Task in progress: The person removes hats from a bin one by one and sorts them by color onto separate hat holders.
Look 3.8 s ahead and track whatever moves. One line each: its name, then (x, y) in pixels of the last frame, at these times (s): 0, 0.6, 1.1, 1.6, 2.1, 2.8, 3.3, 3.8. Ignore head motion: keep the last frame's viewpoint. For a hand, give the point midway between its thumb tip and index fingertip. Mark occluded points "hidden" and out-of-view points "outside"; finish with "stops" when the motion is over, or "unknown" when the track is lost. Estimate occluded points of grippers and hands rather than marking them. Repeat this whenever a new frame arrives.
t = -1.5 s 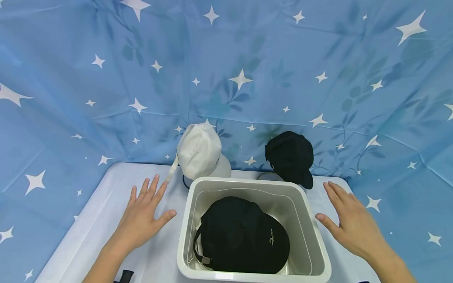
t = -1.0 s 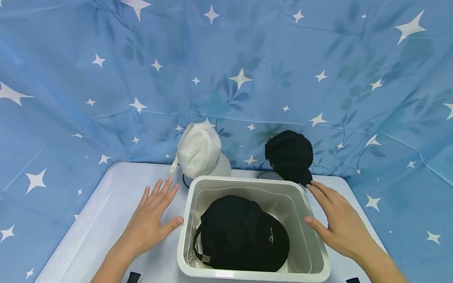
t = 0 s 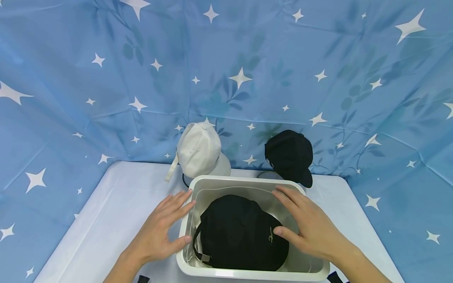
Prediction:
right hand: (276, 210) (256, 218) (247, 224) (246, 229) (247, 228) (249, 228) (252, 225) (261, 216)

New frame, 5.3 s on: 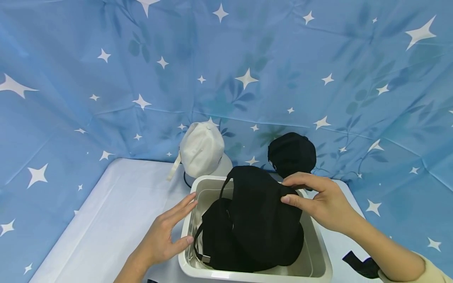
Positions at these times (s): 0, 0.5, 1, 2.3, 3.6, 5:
black baseball cap: (265, 214) (270, 202) (288, 183) (324, 140) (310, 149) (296, 158)
right hand: (289, 196) (293, 180) (315, 157) (347, 112) (330, 126) (313, 138)

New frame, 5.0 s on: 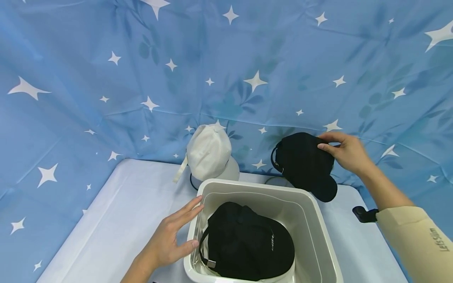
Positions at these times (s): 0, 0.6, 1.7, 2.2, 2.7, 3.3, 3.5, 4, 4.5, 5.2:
right hand: (324, 142) (327, 139) (317, 167) (300, 190) (283, 206) (269, 220) (266, 223) (262, 225) (259, 230) (259, 230)

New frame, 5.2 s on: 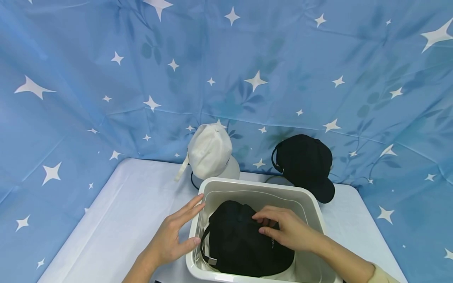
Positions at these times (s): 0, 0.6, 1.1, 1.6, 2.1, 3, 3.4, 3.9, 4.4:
black baseball cap with silver buckle: (248, 239) (248, 239) (248, 237) (252, 237) (254, 234) (261, 229) (266, 223) (277, 215) (297, 194)
right hand: (259, 227) (261, 227) (265, 224) (273, 221) (278, 216) (291, 206) (298, 199) (312, 190) (340, 173)

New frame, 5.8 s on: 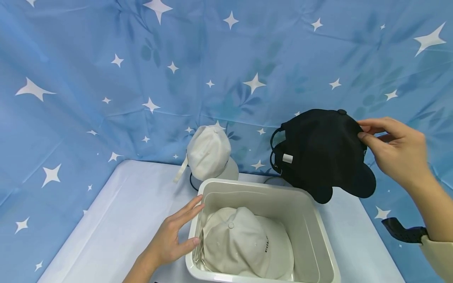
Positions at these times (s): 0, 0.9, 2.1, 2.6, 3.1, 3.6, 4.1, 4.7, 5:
black baseball cap with silver buckle: (326, 152) (317, 152) (309, 160) (305, 164) stops
right hand: (366, 128) (352, 134) (339, 145) (335, 150) (336, 154) (336, 150) (327, 156) (313, 169) (305, 174)

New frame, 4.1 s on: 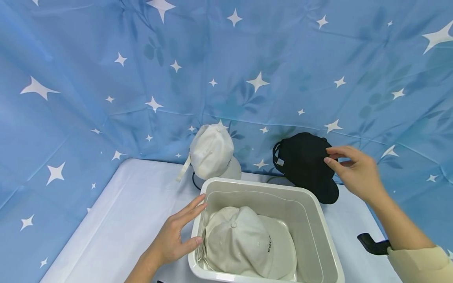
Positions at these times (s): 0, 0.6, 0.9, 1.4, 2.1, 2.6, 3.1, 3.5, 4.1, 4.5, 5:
right hand: (331, 156) (317, 169) (309, 174) (298, 183) (278, 198) (267, 205) (259, 221) (254, 230) (255, 235) (259, 231) (264, 227)

